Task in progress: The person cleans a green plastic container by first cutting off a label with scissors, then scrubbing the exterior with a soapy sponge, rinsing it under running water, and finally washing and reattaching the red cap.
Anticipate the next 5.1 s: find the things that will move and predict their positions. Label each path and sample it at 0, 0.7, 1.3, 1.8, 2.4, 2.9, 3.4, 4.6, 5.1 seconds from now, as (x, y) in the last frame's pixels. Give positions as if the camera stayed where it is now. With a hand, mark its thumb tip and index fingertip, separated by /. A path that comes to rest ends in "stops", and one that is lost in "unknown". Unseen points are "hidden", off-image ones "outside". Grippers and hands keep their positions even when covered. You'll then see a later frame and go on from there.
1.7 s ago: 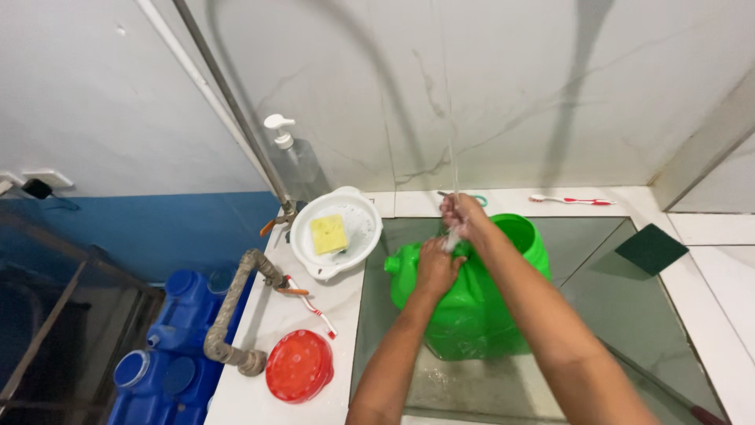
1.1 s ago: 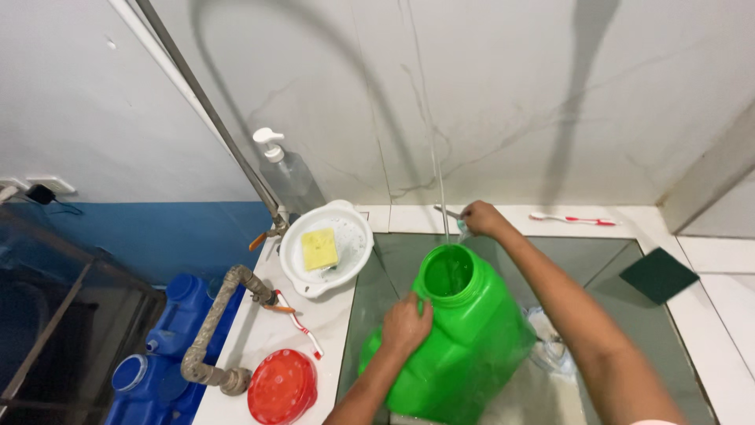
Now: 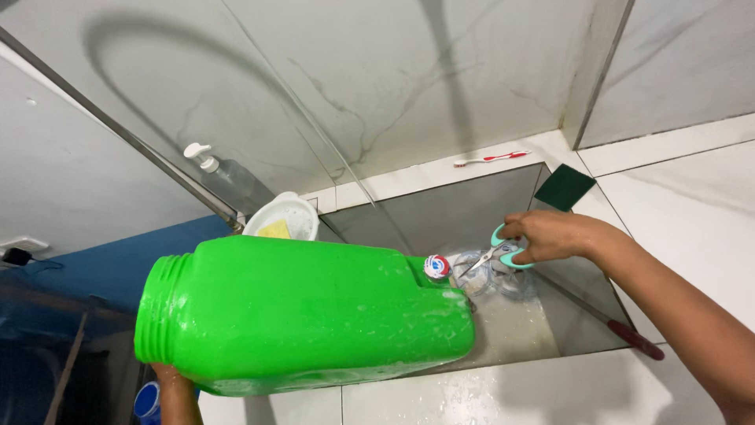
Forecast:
green plastic container: (307, 314) (315, 310) (317, 308) (322, 308) (324, 315) (330, 314) (326, 315) (389, 312) (402, 318)
teal-handled scissors: (495, 251) (466, 245) (488, 279) (498, 266) (504, 265) (448, 235) (468, 219) (415, 181) (415, 181)
red and white toothbrush: (491, 159) (491, 159) (491, 159) (491, 159) (491, 159) (491, 159) (491, 159) (361, 220) (310, 238)
left hand: (176, 319)/(177, 314) (187, 303)/(187, 317) (192, 302)/(190, 311) (196, 304)/(190, 320) (199, 306)/(193, 303) (206, 309)/(191, 293) (191, 336)/(186, 336) (339, 308)/(336, 299) (372, 315)/(364, 307)
right hand: (513, 261)/(499, 237) (484, 234)/(473, 230) (503, 292)/(514, 279) (514, 280)/(511, 260) (506, 273)/(504, 261) (450, 256)/(451, 247) (472, 226)/(477, 227) (384, 220)/(376, 217) (332, 241)/(331, 240)

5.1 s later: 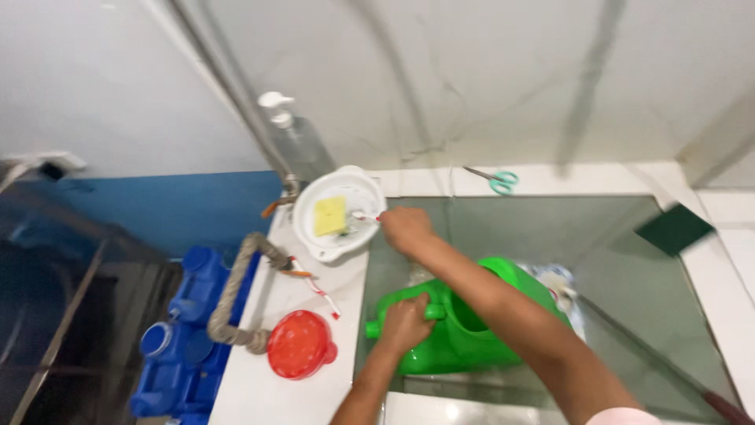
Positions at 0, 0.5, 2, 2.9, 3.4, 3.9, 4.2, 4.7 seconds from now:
green plastic container: (466, 328) (485, 304) (489, 309) (484, 312) (483, 308) (490, 318) (471, 312) (391, 295)
red and white toothbrush: (373, 218) (580, 284) (572, 282) (560, 280) (566, 285) (578, 170) (586, 171) (586, 171)
dark green scouring pad: (675, 229) (675, 229) (675, 229) (675, 229) (675, 229) (675, 229) (669, 222) (497, 218)
left hand: (431, 317)/(423, 307) (431, 302)/(426, 292) (426, 295)/(420, 294) (424, 295)/(418, 294) (421, 300)/(414, 293) (427, 308)/(426, 289) (395, 320)/(405, 276) (281, 341)/(273, 310)
right hand: (398, 227)/(395, 224) (582, 297)/(571, 285) (567, 290)/(565, 289) (574, 290)/(563, 286) (574, 291)/(568, 288) (599, 182)/(615, 157) (655, 238)/(694, 215) (524, 213)/(484, 221)

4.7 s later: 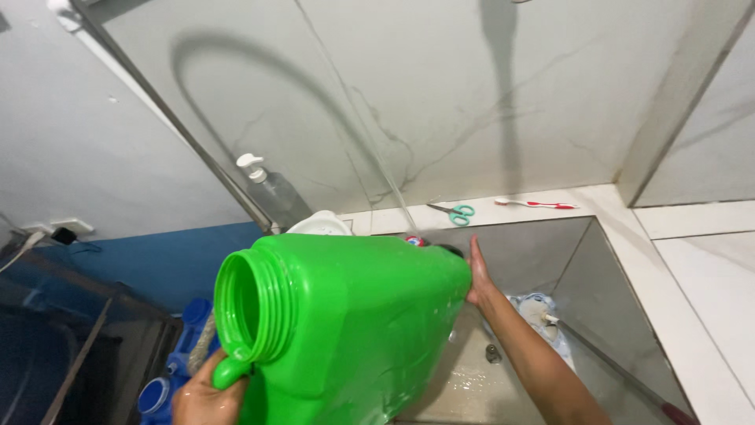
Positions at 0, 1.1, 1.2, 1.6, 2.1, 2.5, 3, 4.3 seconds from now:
green plastic container: (348, 325) (351, 331) (352, 328) (393, 327) (456, 330) (439, 323) (451, 310) (441, 311)
red and white toothbrush: (536, 204) (536, 204) (536, 204) (536, 204) (536, 204) (536, 204) (536, 204) (471, 261)
dark green scouring pad: (451, 250) hidden hidden (571, 251) (633, 237) stops
left hand: (243, 372)/(238, 343) (262, 364)/(260, 341) (266, 361)/(261, 339) (325, 334)/(322, 305) (408, 318)/(404, 299) (405, 305)/(405, 301) (427, 287)/(411, 273) (417, 285)/(402, 287)
right hand: (472, 244)/(440, 254) (461, 250)/(437, 265) (463, 255)/(441, 267) (576, 249)/(581, 253) (479, 216)/(475, 215) (410, 232)/(410, 239) (412, 228)/(412, 238) (506, 271)/(485, 252)

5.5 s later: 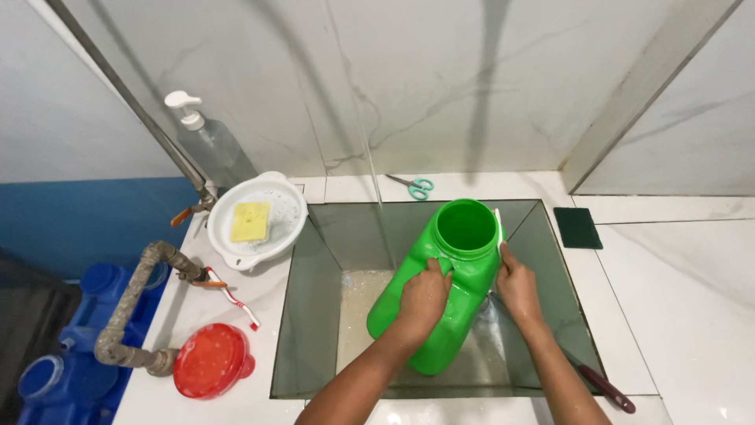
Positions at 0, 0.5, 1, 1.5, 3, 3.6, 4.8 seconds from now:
green plastic container: (439, 289) (456, 300) (412, 292) (406, 303) (403, 312) (370, 309) (403, 299)
red and white toothbrush: (501, 236) (487, 226) (469, 187) stops
left hand: (449, 272)/(431, 269) (477, 287)/(461, 280) (381, 268)/(364, 273) (374, 273)/(360, 281) (371, 312)/(364, 299) (311, 318)/(305, 311) (369, 276)/(364, 279)
right hand: (504, 277)/(502, 255) (504, 246)/(505, 243) (496, 207)/(484, 195) (384, 210)/(382, 220) (381, 198)/(381, 208) (464, 259)/(457, 248) (379, 205)/(378, 214)

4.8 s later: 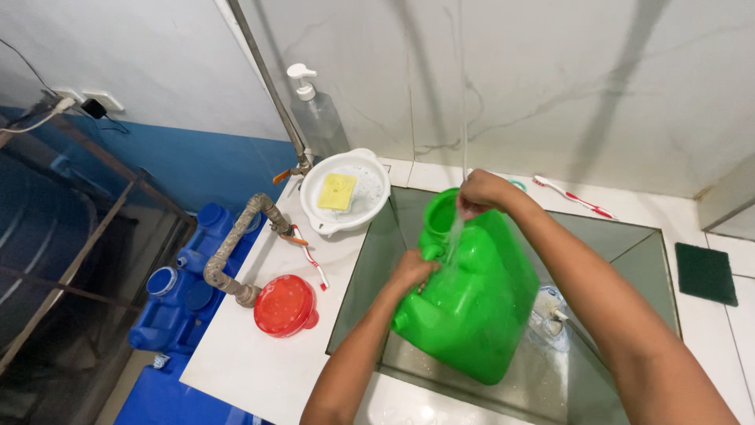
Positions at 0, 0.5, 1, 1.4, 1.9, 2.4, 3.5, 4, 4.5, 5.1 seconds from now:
green plastic container: (470, 295) (470, 289) (452, 272) (407, 252) (368, 248) (350, 228) (389, 241) (536, 260) (607, 284) (600, 277)
orange valve handle: (296, 241) (296, 241) (296, 241) (296, 241) (296, 241) (296, 241) (296, 241) (296, 241) (300, 222) (271, 211)
left hand: (439, 264)/(433, 265) (464, 247)/(447, 247) (379, 275)/(392, 282) (308, 317)/(342, 299) (241, 327)/(274, 312) (228, 321)/(256, 302) (264, 305)/(289, 292) (457, 211)/(466, 172) (296, 206)/(296, 207) (281, 211)/(266, 204)
right hand: (465, 195)/(461, 204) (480, 252)/(474, 220) (445, 189)/(449, 156) (432, 82)/(446, 68) (421, 100)/(449, 94) (427, 70)/(449, 70) (460, 107)/(474, 90) (498, 206)/(505, 188) (523, 287)/(530, 266) (517, 291)/(522, 269)

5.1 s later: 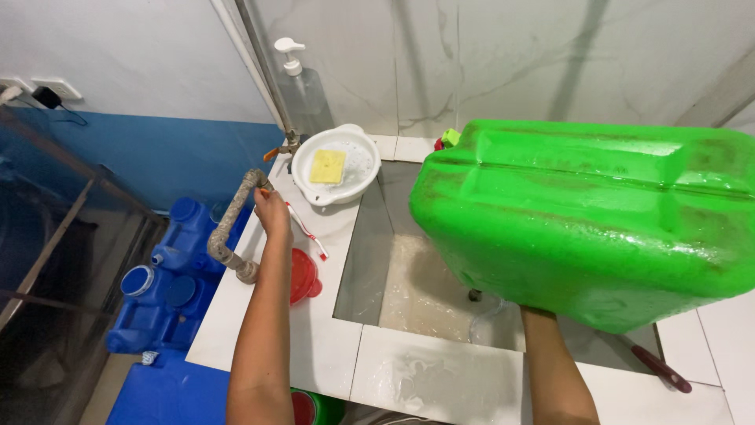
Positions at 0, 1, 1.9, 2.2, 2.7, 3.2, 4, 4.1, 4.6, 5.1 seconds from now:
green plastic container: (584, 218) (583, 216) (605, 177) (556, 231) (528, 266) (540, 291) stops
large red cap: (301, 275) (301, 275) (301, 275) (301, 275) (300, 273) (398, 186) (462, 193) (458, 194) (450, 173) (445, 184)
orange valve handle: (263, 192) (285, 212) (294, 211) stops
left hand: (274, 191)/(257, 186) (312, 218)/(293, 208) (353, 199)/(359, 191) (333, 236)/(316, 213) (323, 283)/(294, 237) (364, 173)/(400, 176) (441, 179)/(445, 179) (446, 178)/(449, 179) (442, 216)/(450, 209) (441, 184)/(443, 184)
right hand: (513, 241)/(515, 222) (512, 244)/(513, 222) (614, 253)/(617, 232) (630, 247)/(635, 224) (554, 257)/(567, 230) (573, 264)/(563, 242) (450, 155)/(444, 166) (450, 157)/(444, 165) (452, 151)/(447, 158) (452, 147)/(444, 155)

